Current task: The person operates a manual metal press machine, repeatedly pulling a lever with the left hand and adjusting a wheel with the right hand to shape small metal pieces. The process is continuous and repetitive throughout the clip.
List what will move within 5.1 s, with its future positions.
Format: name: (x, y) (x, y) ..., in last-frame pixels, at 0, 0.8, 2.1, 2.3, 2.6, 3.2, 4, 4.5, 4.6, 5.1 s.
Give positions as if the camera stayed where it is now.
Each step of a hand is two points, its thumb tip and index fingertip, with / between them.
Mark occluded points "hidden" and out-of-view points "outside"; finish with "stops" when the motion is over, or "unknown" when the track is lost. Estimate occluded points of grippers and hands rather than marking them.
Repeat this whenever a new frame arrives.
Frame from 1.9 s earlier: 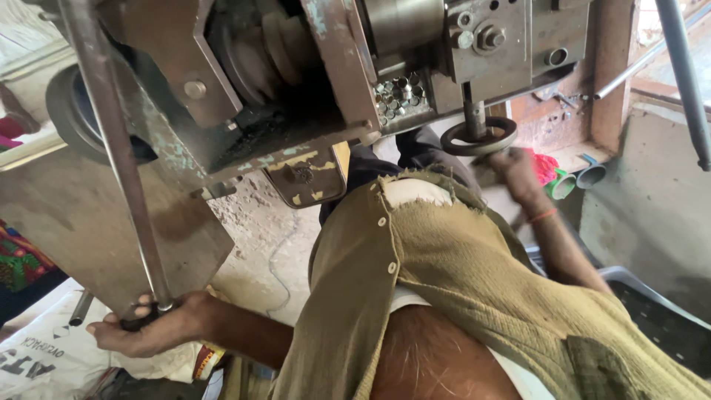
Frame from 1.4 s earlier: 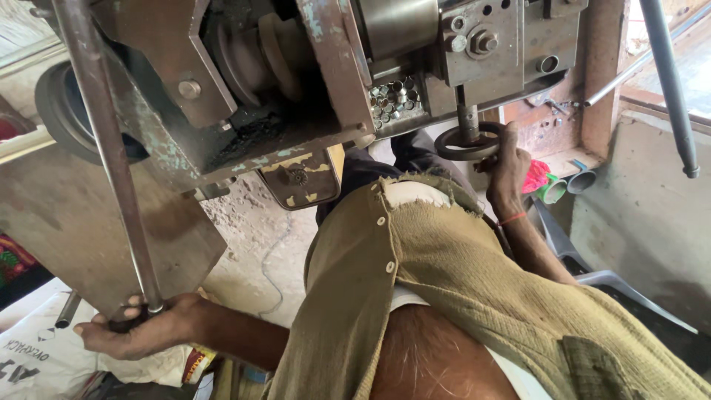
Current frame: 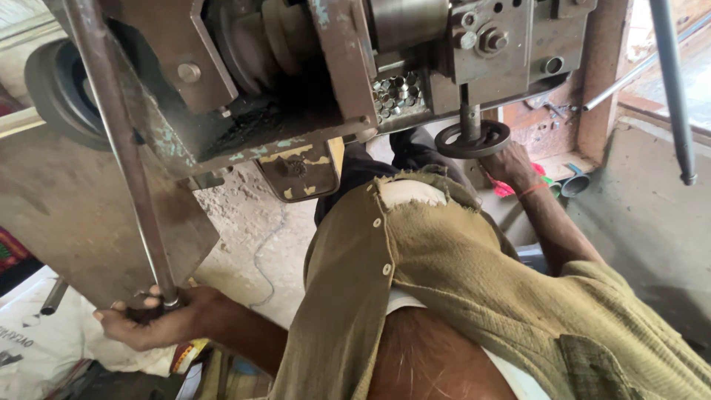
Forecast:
left hand: (98, 323)/(117, 308) (78, 332)/(100, 310) (107, 323)/(101, 309) (88, 322)/(97, 305) (76, 328)/(99, 313) (78, 332)/(97, 309) (78, 334)/(96, 305) (96, 331)/(99, 306) (73, 334)/(99, 310) (72, 333)/(90, 311)
right hand: (470, 146)/(460, 135) (508, 137)/(480, 142) (467, 148)/(451, 135) (461, 151)/(452, 141) (479, 144)/(472, 140) (533, 125)/(490, 132) (488, 142)/(480, 143) (460, 144)/(450, 137) (448, 151)/(440, 149) (460, 145)/(452, 151)

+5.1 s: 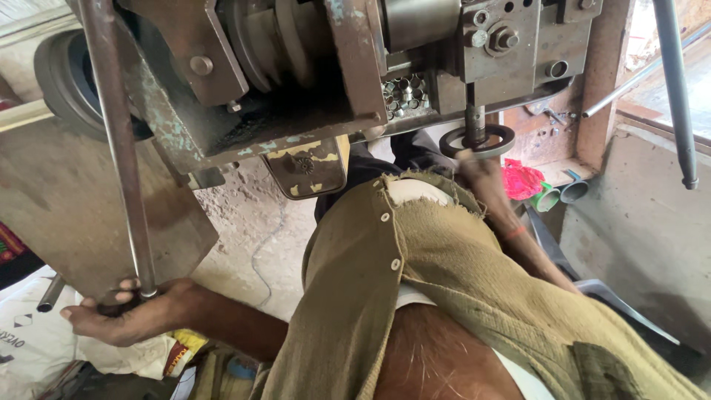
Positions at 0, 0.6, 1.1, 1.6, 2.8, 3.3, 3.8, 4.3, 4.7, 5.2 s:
long steel lever with black knob: (122, 147) (123, 144) (123, 144) (133, 142) (122, 145) (165, 124) (319, 80) (328, 72) (167, 114) (91, 145)
dark metal handwheel: (477, 141) (478, 140) (478, 140) (479, 140) (478, 139) (495, 155) (549, 217) (551, 233) (485, 175) (458, 149)
left hand: (68, 324)/(88, 303) (68, 322)/(91, 300) (77, 316)/(94, 299) (94, 316)/(98, 294) (75, 326)/(91, 299) (87, 283)/(96, 262) (183, 159)/(204, 164) (174, 140)/(194, 139) (73, 274)/(73, 258) (89, 323)/(33, 330)
right hand: (466, 147)/(456, 154) (546, 122)/(500, 132) (482, 135)/(475, 137) (460, 147)/(448, 137) (543, 118)/(497, 130) (473, 158)/(475, 147) (550, 205)/(538, 196) (581, 240)/(560, 226) (542, 174)/(518, 163) (511, 139)/(481, 152)

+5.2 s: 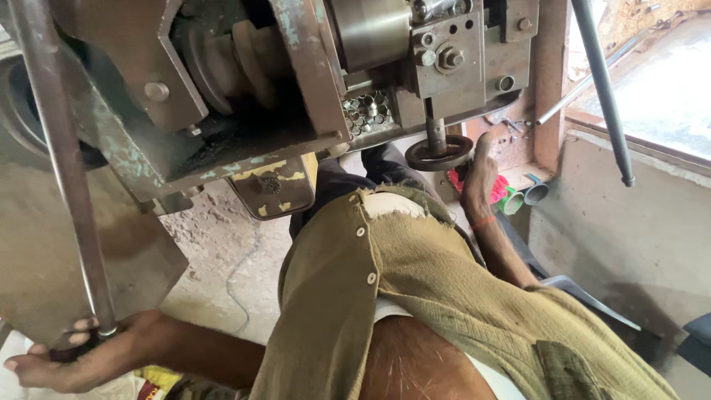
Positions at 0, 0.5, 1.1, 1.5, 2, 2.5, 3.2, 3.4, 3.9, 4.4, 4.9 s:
long steel lever with black knob: (69, 172) (69, 177) (87, 165) (85, 166) (100, 158) (100, 161) (110, 161) (100, 160) (98, 157) (103, 161) (101, 162)
dark metal handwheel: (439, 152) (441, 147) (455, 146) stops
left hand: (73, 350)/(16, 361) (40, 372)/(70, 342) (43, 350)/(68, 332) (47, 354)/(78, 336) (61, 349)/(83, 327) (61, 349)/(77, 330) (79, 351)/(86, 329) (53, 350)/(77, 330) (57, 351)/(83, 327) (62, 353)/(83, 326) (61, 358)/(83, 330)
right hand: (489, 139)/(462, 153) (453, 159)/(445, 160) (435, 164)/(434, 149) (430, 156)/(432, 155) (513, 126)/(475, 135) (434, 155)/(432, 160) (447, 151)/(438, 145) (438, 166)/(433, 163) (469, 142)/(452, 159) (516, 126)/(478, 136) (424, 160)/(419, 153)

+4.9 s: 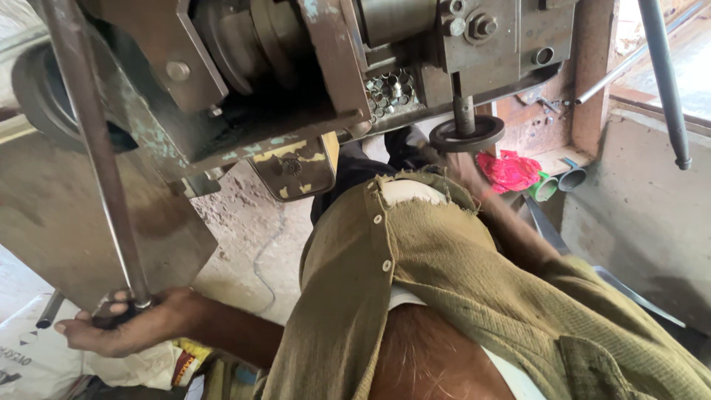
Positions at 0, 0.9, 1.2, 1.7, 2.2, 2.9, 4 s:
left hand: (67, 344)/(89, 317) (73, 341)/(78, 318) (73, 343)/(91, 310) (71, 339)/(85, 311) (70, 340)/(84, 312) (81, 339)/(90, 313) (68, 341)/(89, 311)
right hand: (431, 150)/(426, 143) (458, 158)/(452, 153) (443, 151)/(446, 137) (526, 119)/(485, 129) (489, 134)/(467, 150) (451, 143)/(440, 138) (523, 116)/(485, 123)

